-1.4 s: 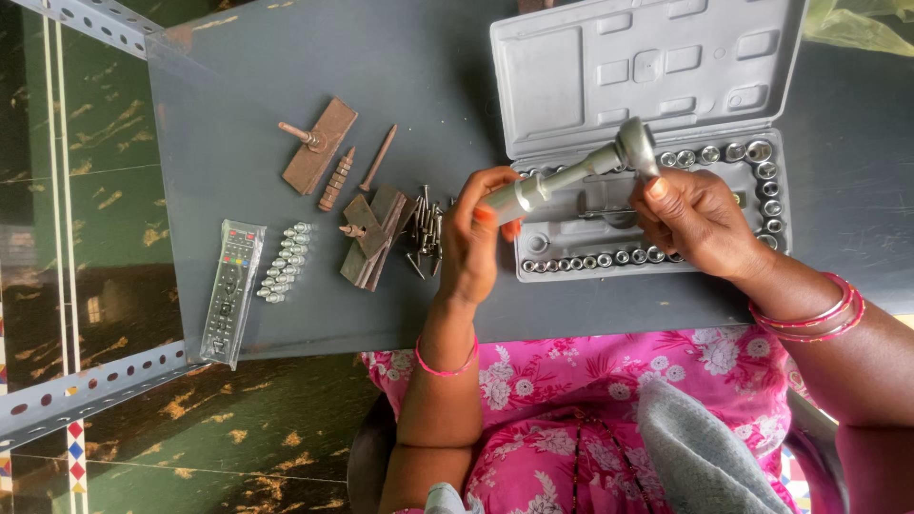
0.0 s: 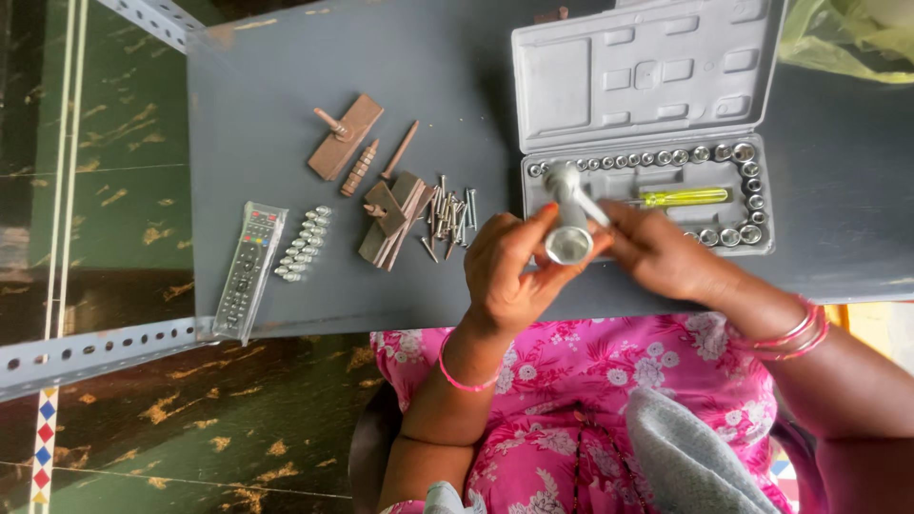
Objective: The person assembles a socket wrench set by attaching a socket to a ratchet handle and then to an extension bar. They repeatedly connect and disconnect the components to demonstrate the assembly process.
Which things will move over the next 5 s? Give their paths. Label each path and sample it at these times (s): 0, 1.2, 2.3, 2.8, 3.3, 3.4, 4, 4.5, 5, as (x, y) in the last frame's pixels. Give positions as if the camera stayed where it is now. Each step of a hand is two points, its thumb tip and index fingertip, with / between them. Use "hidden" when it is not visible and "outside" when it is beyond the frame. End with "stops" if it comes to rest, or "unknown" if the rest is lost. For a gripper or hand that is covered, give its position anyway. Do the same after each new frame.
ratchet wrench with extension and deep socket: (567, 193) (549, 323) (534, 299) (539, 291) (534, 290) (540, 265) (617, 182) (629, 185) (618, 173)
left hand: (600, 245)/(550, 212) (616, 366)/(605, 348) (577, 266)/(556, 323) (574, 241)/(560, 316) (582, 243)/(553, 323) (518, 216)/(555, 234) (589, 251)/(610, 224) (619, 272)/(610, 209) (595, 220)/(596, 208)
right hand: (590, 241)/(573, 211) (557, 344)/(540, 336) (552, 305)/(534, 309) (554, 303)/(535, 305) (558, 301)/(537, 299) (553, 289)/(552, 302) (612, 221)/(612, 248) (605, 230)/(597, 250) (611, 221)/(599, 245)

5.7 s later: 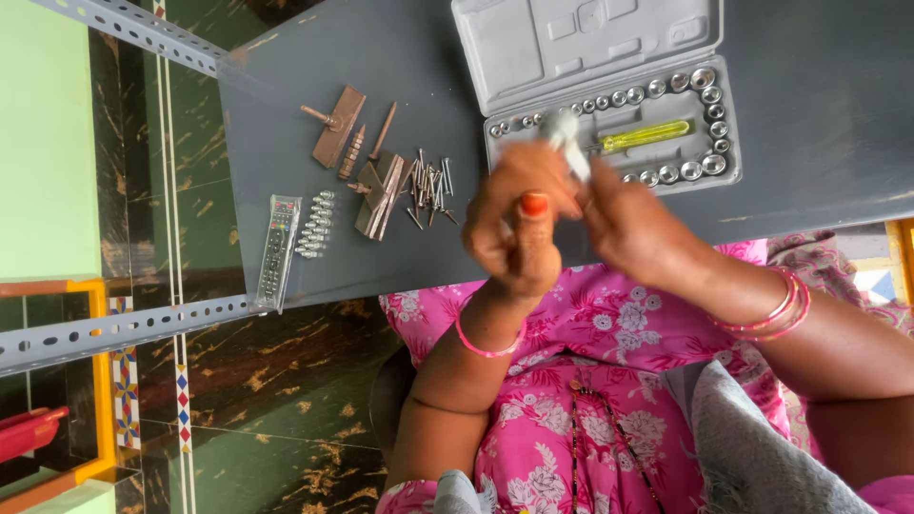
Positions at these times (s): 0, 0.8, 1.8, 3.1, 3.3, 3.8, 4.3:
ratchet wrench with extension and deep socket: (566, 140) (524, 282) (528, 205) (563, 132) (540, 133) (504, 128) (515, 127)
yellow-handled socket driver: (626, 140) (626, 140) (626, 140) (626, 140) (626, 140) (626, 140) (608, 133)
left hand: (530, 193)/(558, 192) (523, 256)/(531, 312) (441, 204)/(507, 215) (529, 198)/(524, 177) (509, 181)/(520, 184) (468, 176)/(484, 181) (483, 171)/(499, 181)
right hand: (577, 193)/(582, 180) (568, 291)/(580, 304) (536, 233)/(537, 249) (602, 168)/(598, 144) (593, 172)/(586, 142) (645, 161)/(641, 125) (665, 142)/(654, 124)

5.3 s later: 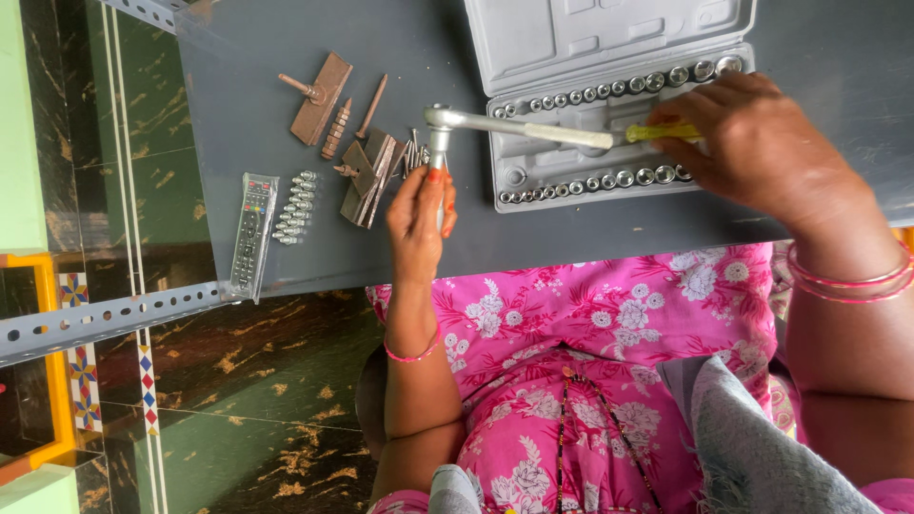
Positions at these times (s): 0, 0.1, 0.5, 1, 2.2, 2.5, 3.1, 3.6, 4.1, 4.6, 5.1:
ratchet wrench with extension and deep socket: (474, 123) (467, 136) (554, 216) (474, 213) (494, 208) (493, 206) (489, 207) (466, 205) stops
yellow-handled socket driver: (646, 133) (666, 118) (754, 71) (667, 108) (632, 96) (647, 103) (598, 131) (619, 77) (678, 50) (729, 84) (604, 152)
small chrome socket: (656, 81) (656, 81) (656, 81) (656, 81) (656, 81) (656, 81) (656, 81) (656, 81) (649, 88) (657, 85) (521, 150)
left hand: (433, 172)/(451, 180) (427, 185)/(444, 193) (504, 251)/(514, 260) (431, 251)/(443, 259) (449, 228)/(439, 222) (451, 228)/(439, 217) (447, 224)/(436, 210) (563, 177)/(553, 151) (641, 108)/(647, 70) (655, 92)/(653, 65) (520, 152)/(507, 124)
right hand: (658, 142)/(665, 117) (699, 136)/(694, 110) (785, 96)/(817, 66) (730, 89)/(762, 58) (729, 65)/(749, 49) (740, 73)/(759, 54) (680, 110)/(683, 94) (655, 72)/(683, 63) (674, 68)/(707, 48) (698, 102)/(737, 77) (626, 148)/(636, 125)

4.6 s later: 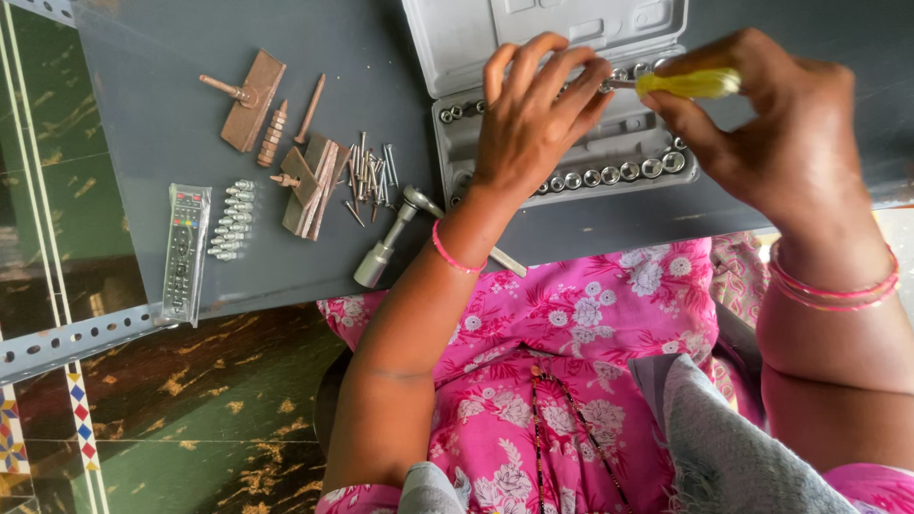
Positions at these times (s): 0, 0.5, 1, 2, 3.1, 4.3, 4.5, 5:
yellow-handled socket driver: (668, 84) (568, 137) (534, 192) (540, 201) (490, 216) (484, 241) (487, 230) (767, 39)
small chrome socket: (604, 84) (473, 154) (493, 229) (484, 240) (411, 189) (347, 181) (296, 183) (552, 134)
left hand: (602, 91)/(598, 64) (474, 154)/(459, 126) (502, 222)/(501, 201) (500, 229)/(509, 200) (416, 187)/(435, 174) (339, 185)/(354, 153) (296, 190)/(306, 158) (552, 135)/(533, 115)
right hand: (642, 101)/(678, 76) (578, 148)/(586, 124) (537, 194)/(516, 181) (555, 193)/(527, 195) (491, 212)/(494, 247) (488, 225)/(503, 270) (492, 225)/(506, 266) (768, 74)/(786, 50)

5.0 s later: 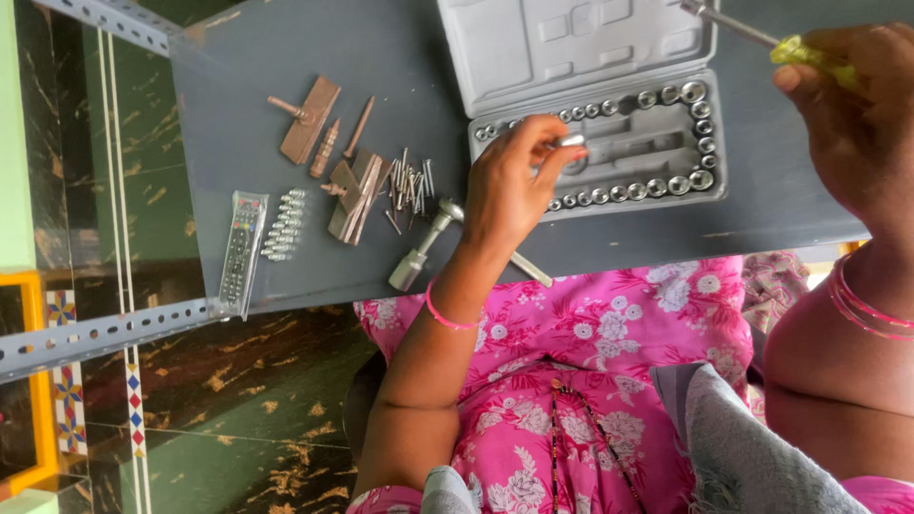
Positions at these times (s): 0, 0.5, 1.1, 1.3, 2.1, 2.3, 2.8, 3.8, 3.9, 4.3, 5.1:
yellow-handled socket driver: (793, 53) (800, 61) (767, 75) (768, 73) (665, 136) (646, 152) (611, 165) (540, 202) (538, 209) (558, 210) (544, 210)
small chrome socket: (571, 141) (621, 109) stops
small chrome socket: (608, 107) hidden hidden hidden (539, 136) (545, 145) (538, 151) (480, 165) (482, 171) (507, 201) (552, 233)
left hand: (577, 144)/(559, 125) (615, 121)/(642, 69) (604, 120)/(610, 99) (608, 111)/(606, 93) (524, 142)/(527, 118) (526, 147)/(534, 123) (513, 148)/(533, 130) (478, 175)/(495, 134) (470, 186)/(503, 150) (515, 200)/(539, 195) (558, 242)/(565, 201)
right hand: (794, 87)/(812, 63) (811, 89)/(822, 63) (773, 95)/(792, 74) (770, 95)/(794, 73) (682, 152)/(675, 118) (661, 168)/(657, 137) (616, 179)/(617, 158) (551, 191)/(547, 233) (552, 195)/(554, 240) (547, 215)/(553, 178) (568, 221)/(540, 204)

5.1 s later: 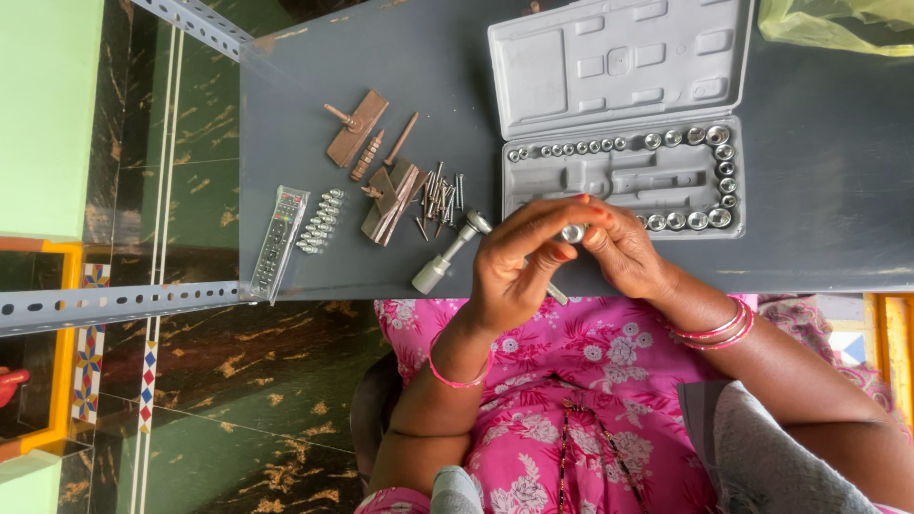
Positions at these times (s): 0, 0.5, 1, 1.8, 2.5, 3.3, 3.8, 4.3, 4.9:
yellow-handled socket driver: (564, 222) (555, 220) (556, 213) (550, 189) (555, 179) (492, 141) (491, 123) (523, 107) outside
small chrome socket: (573, 233) (514, 187) (513, 177) (479, 165) (500, 139) (411, 120) (410, 124) (414, 129) (513, 138)
left hand: (576, 246)/(586, 210) (516, 189)/(519, 164) (510, 181)/(516, 153) (475, 169)/(469, 136) (489, 136)/(511, 117) (406, 124)/(429, 116) (404, 130)/(418, 108) (397, 129)/(417, 111) (520, 149)/(519, 123)
right hand: (585, 234)/(560, 217) (553, 214)/(535, 230) (561, 208)/(550, 234) (560, 210)/(553, 176) (567, 197)/(570, 172) (511, 136)/(512, 175) (509, 140)/(505, 114) (542, 119)/(542, 97) (748, 5)/(739, 11)

